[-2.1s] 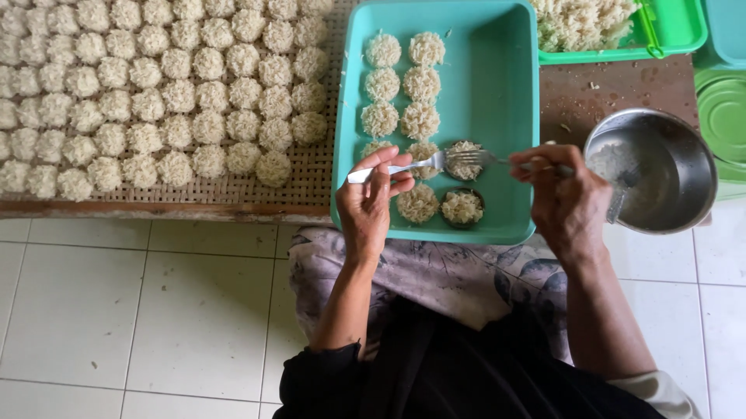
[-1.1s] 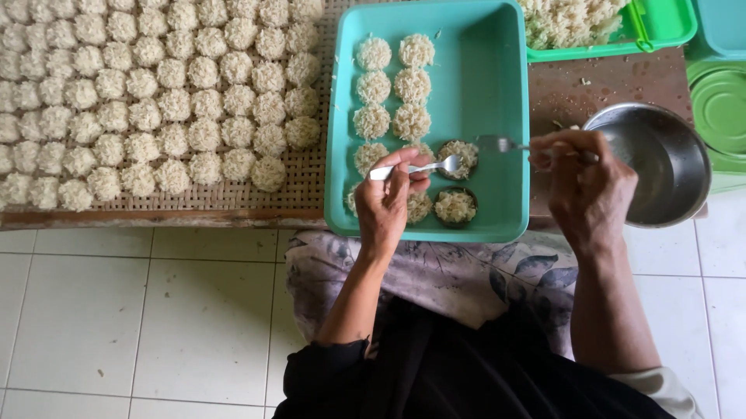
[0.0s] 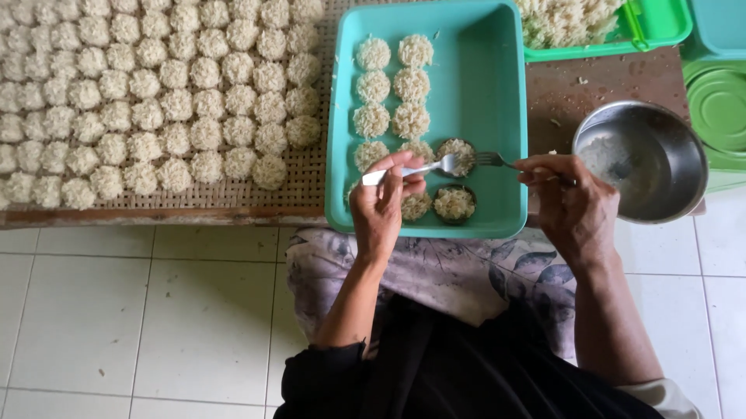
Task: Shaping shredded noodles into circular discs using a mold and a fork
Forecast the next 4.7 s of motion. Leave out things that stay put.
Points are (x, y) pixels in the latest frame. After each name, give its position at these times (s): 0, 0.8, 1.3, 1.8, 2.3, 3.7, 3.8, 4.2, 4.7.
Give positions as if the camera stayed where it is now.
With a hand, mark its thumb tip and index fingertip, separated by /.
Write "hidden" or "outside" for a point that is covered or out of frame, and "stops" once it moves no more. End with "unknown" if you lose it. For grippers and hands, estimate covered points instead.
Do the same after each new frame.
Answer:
shiny silver fork: (410, 171) (389, 188) (395, 206) (397, 206) (405, 205) (376, 212) (378, 209) (386, 215) (389, 216)
darker steel fork: (526, 168) (536, 196) (525, 189) (517, 196) (517, 202) (507, 214) (508, 213) (504, 199) (500, 209)
left hand: (401, 169)/(410, 153) (375, 188)/(384, 172) (385, 206)/(393, 191) (390, 206)/(397, 190) (394, 206)/(402, 191) (359, 209)/(366, 196) (360, 209)/(366, 195) (373, 216)/(381, 200) (374, 217)/(382, 201)
right hand: (536, 168)/(534, 165) (563, 186)/(558, 181) (548, 175)/(540, 176) (535, 186)/(528, 186) (538, 198)/(531, 195) (528, 216)/(524, 206) (529, 216)/(526, 208) (518, 196)/(517, 191) (518, 209)/(511, 202)

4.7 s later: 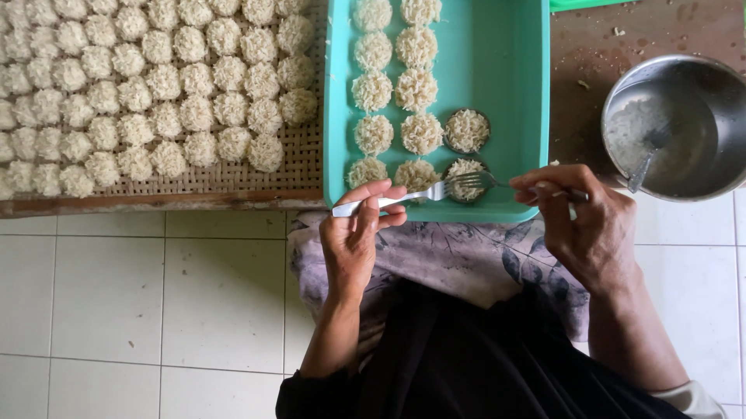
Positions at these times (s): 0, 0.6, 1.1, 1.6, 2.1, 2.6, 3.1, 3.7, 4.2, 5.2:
shiny silver fork: (393, 200) (393, 201) (380, 198) (393, 195) (395, 189) (393, 192) (396, 194) (468, 185) (405, 136) (390, 9)
darker steel fork: (522, 186) (539, 193) (542, 184) (539, 176) (541, 180) (518, 174) (542, 173) (465, 177) (387, 160) (351, 35)
left hand: (376, 204)/(385, 183) (380, 204)/(388, 183) (363, 201)/(370, 180) (383, 196)/(392, 175) (385, 192)/(394, 169) (382, 194)/(390, 172) (384, 194)/(394, 175) (477, 201)/(490, 172) (412, 152)/(417, 122) (363, 2)/outside
right hand: (544, 186)/(535, 179) (561, 194)/(559, 188) (554, 190)/(548, 180) (556, 176)/(552, 169) (550, 179)/(547, 172) (534, 170)/(534, 167) (569, 166)/(565, 164) (503, 262)/(476, 235) (664, 121)/(649, 109) unknown

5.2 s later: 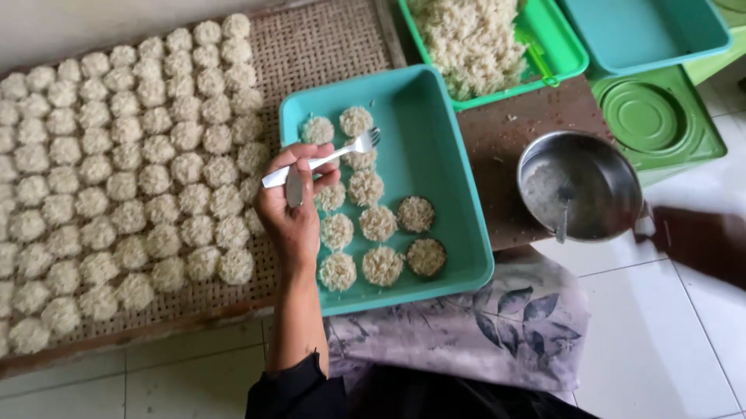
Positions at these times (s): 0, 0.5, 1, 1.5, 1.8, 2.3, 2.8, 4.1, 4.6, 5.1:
shiny silver fork: (322, 161) (311, 147) (316, 152) (321, 156) (322, 158) (317, 163) (315, 164) (301, 166) (300, 170) (297, 173)
darker steel fork: (294, 180) (280, 169) (288, 175) (296, 178) (298, 178) (297, 183) (295, 186) (292, 186) (289, 188) (288, 191)
green plastic spatula: (537, 58) (540, 46) (550, 45) (535, 24) (517, 14) (512, 24) hidden (516, 58) stops
clump of shredded noodles: hidden hidden hidden hidden hidden hidden hidden (527, 26) (419, 192) (408, 208)
left hand: (301, 159)/(315, 148) (296, 152)/(303, 139) (301, 156)/(306, 146) (307, 159)/(314, 150) (308, 160)/(317, 152) (308, 168)/(312, 155) (301, 169)/(309, 156) (297, 171)/(301, 156) (294, 173)/(298, 159) (283, 170)/(299, 162)

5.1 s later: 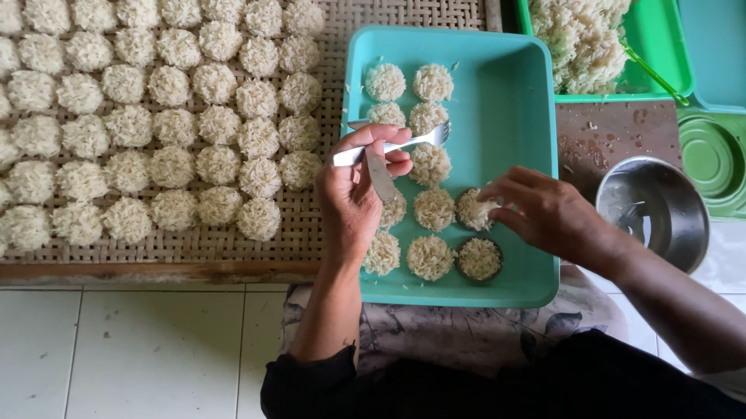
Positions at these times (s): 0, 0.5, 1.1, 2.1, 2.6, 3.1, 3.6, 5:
shiny silver fork: (393, 145) (398, 143) (406, 136) (401, 136) (400, 137) (397, 136) (397, 151) (408, 232)
darker steel fork: (375, 165) (377, 164) (387, 157) (384, 156) (384, 156) (386, 155) (385, 166) (379, 245)
clump of shredded noodles: hidden hidden hidden (618, 50) (630, 40) (655, 31) (562, 170) (488, 254)
left hand: (377, 137)/(397, 131) (383, 140)/(397, 127) (398, 138)/(408, 122) (396, 137)/(405, 123) (397, 137)/(405, 122) (394, 139)/(402, 124) (395, 151)/(403, 132) (389, 226)/(407, 211)
right hand: (491, 209)/(485, 200) (534, 187)/(514, 186) (612, 75)/(606, 22) (637, 41)/(637, 34) (637, 41)/(645, 27) (665, 21)/(664, 20) (641, 199)/(580, 177) (501, 255)/(509, 250)

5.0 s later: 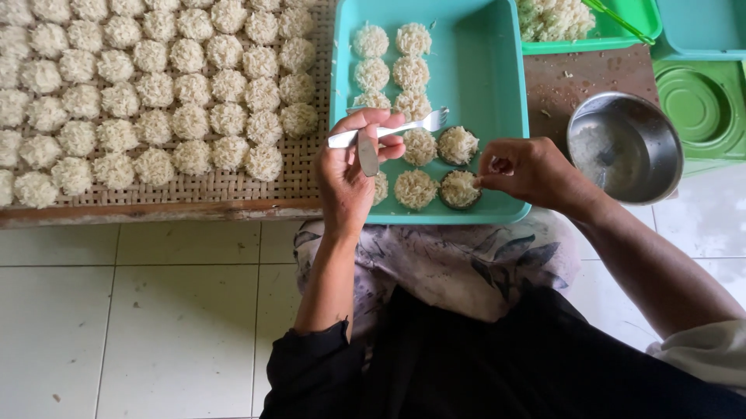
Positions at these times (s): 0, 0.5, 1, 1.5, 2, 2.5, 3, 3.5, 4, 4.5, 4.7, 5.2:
shiny silver fork: (388, 130) (390, 131) (390, 131) (390, 131) (392, 133) (397, 134) (404, 139) (409, 131) (425, 111) (439, 105) (448, 122) (430, 124)
darker steel fork: (366, 143) (368, 145) (369, 146) (370, 145) (372, 147) (377, 146) (388, 151) (395, 143) (418, 127) (473, 136) (508, 109) (549, 113)
left hand: (373, 124)/(387, 114) (373, 124)/(390, 115) (375, 124)/(392, 118) (376, 122)/(391, 116) (378, 123)/(394, 115) (386, 125)/(401, 118) (395, 129)/(411, 124) (400, 121)/(415, 118) (416, 102)/(434, 100) (461, 134)/(472, 105) (471, 131)/(483, 77) (426, 125)/(432, 96)
right hand: (481, 184)/(488, 178) (492, 177)/(480, 183) (488, 177)/(484, 174) (488, 173)/(470, 169) (466, 179)/(466, 178) (471, 175)/(463, 176) (474, 166)/(472, 176) (462, 177)/(461, 173) (467, 180)/(462, 190) (467, 142)/(470, 108) (495, 111)/(499, 105) (554, 97)/(576, 64)

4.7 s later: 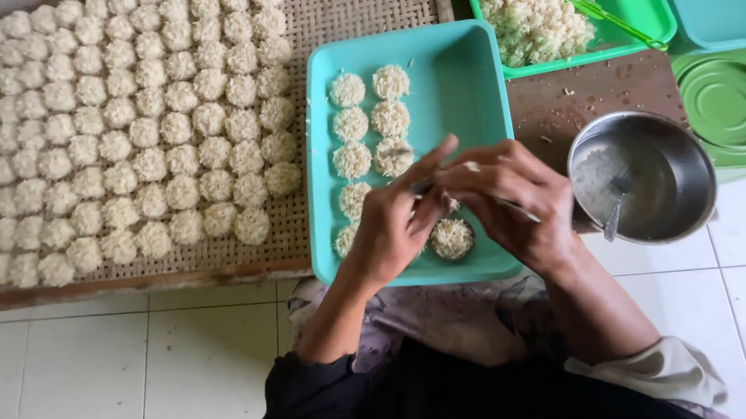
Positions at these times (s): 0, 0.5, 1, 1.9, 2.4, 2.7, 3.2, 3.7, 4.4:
shiny silver fork: (414, 196) (397, 195) (390, 188) (379, 191) (386, 189) (388, 191) (388, 192) (373, 189) (383, 191)
darker steel fork: (472, 190) (537, 165) (511, 172) (518, 175) (496, 185) (531, 184) (503, 180) (509, 181) (494, 189)
left hand: (445, 198)/(445, 147) (394, 196)/(397, 164) (385, 188)/(387, 161) (368, 187)/(375, 170) (376, 188)/(382, 167) (382, 190)/(389, 171) (380, 190)/(386, 171) (361, 188)/(369, 168) (375, 190)/(382, 171)
right hand: (459, 189)/(460, 189) (543, 143)/(563, 107) (506, 152)/(525, 127) (521, 154)/(522, 133) (489, 168)/(500, 147) (531, 161)/(535, 144) (494, 167)/(503, 146) (507, 161)/(509, 152) (478, 183)/(489, 163)

